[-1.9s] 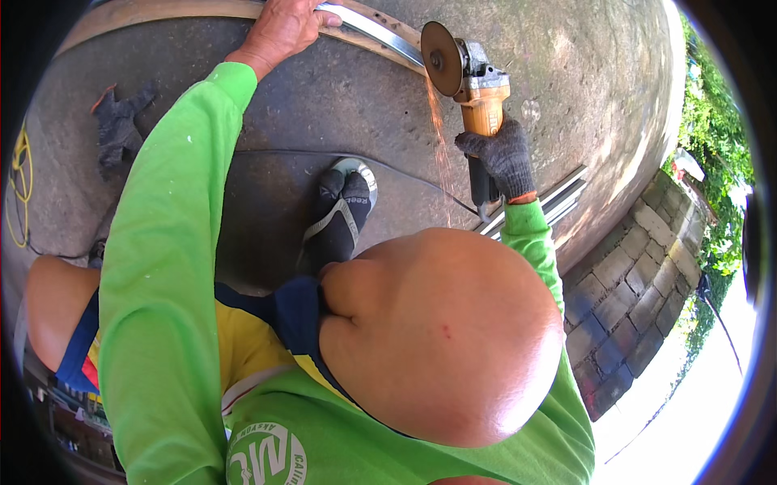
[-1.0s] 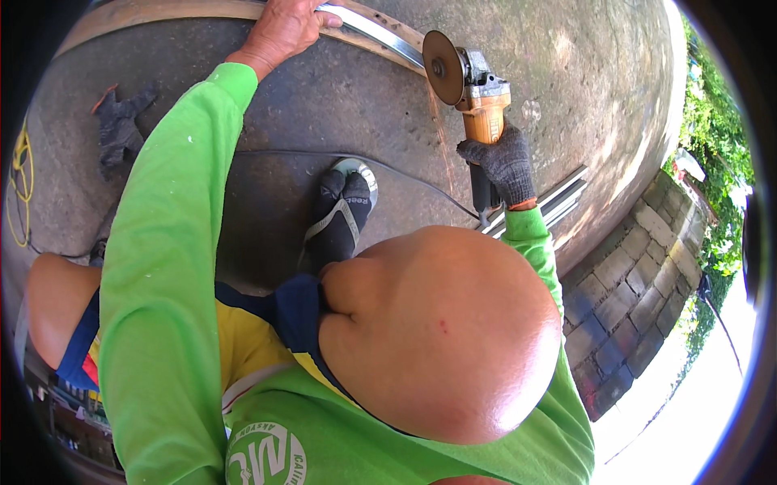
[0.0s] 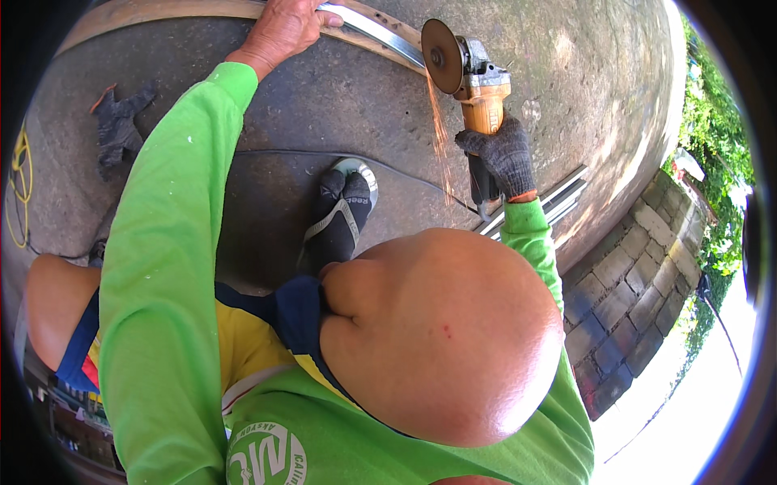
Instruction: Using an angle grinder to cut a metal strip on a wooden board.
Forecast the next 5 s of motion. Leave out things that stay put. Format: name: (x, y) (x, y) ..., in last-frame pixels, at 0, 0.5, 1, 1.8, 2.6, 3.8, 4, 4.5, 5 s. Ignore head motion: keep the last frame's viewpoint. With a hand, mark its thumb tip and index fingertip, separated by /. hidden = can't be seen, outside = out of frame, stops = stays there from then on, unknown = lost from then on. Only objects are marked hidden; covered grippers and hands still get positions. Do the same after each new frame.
orange angle grinder: (480, 95) (481, 101) (482, 105) (481, 101) (493, 101) (472, 113) stops
silver metal strip: (313, 6) (314, 7) (314, 7) (313, 7) outside outside stops
right hand: (456, 138)/(476, 120) (459, 143)/(478, 123) (460, 145)/(479, 128) (458, 144)/(476, 125) (464, 142)/(474, 133) (450, 154)/(467, 130) stops

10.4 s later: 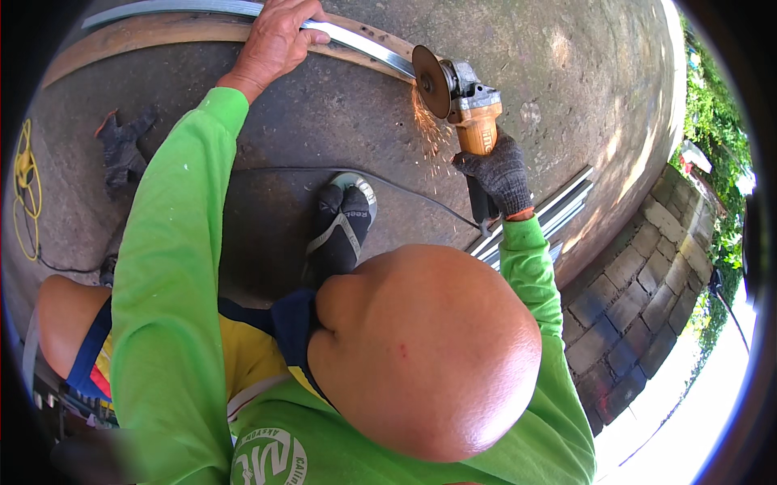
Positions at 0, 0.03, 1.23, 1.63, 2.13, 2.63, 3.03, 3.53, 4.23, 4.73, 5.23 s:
orange angle grinder: (474, 114) (474, 114) (472, 116) (470, 111) (465, 111) (465, 112) (465, 110) (465, 112) (519, 136) (517, 149) (495, 133)
silver metal strip: (260, 10) (260, 10) (258, 13) (261, 11) (259, 10) (261, 8) (259, 9) (260, 8) (262, 14) (276, 33) (287, 53)
left hand: (322, 30)/(312, 19) (322, 30)/(312, 19) (313, 33)/(311, 19) (318, 33)/(317, 18) (314, 30)/(315, 15) (317, 30)/(316, 15) (317, 30)/(318, 15) (315, 29)/(315, 15) (312, 37)/(320, 18) (348, 44)/(349, 27) (362, 63)/(373, 44)
right hand: (454, 159)/(470, 135) (454, 159)/(470, 135) (449, 158)/(467, 136) (448, 154)/(464, 129) (444, 153)/(460, 129) (445, 155)/(462, 132) (443, 152)/(462, 128) (444, 155)/(462, 132) (488, 165)/(495, 160) (488, 172)/(491, 168) (463, 165)/(475, 159)

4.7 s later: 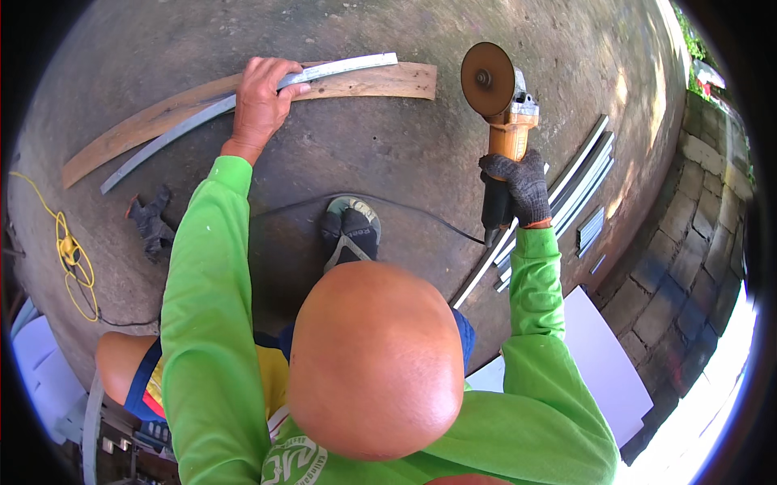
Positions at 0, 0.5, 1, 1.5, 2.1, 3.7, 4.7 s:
orange angle grinder: (509, 125) (481, 116) (493, 124) (506, 141) (487, 127) (448, 98) (446, 100)
silver metal strip: (238, 101) (253, 114) (234, 105) (229, 125) (228, 135) (241, 132) hidden
long wooden board: (243, 91) (243, 91) (243, 91) (206, 119) (220, 130) stops
left hand: (304, 85)/(297, 71) (322, 97)/(323, 77) (298, 96)/(303, 76) (294, 121)/(298, 80) (290, 114)/(292, 80) (320, 104)/(321, 81) unknown
right hand: (484, 159)/(490, 154) (459, 160)/(472, 150) (467, 161)/(479, 153) (487, 168)/(495, 162) (462, 163)/(472, 157) (426, 146)/(445, 133) (425, 148)/(443, 133)

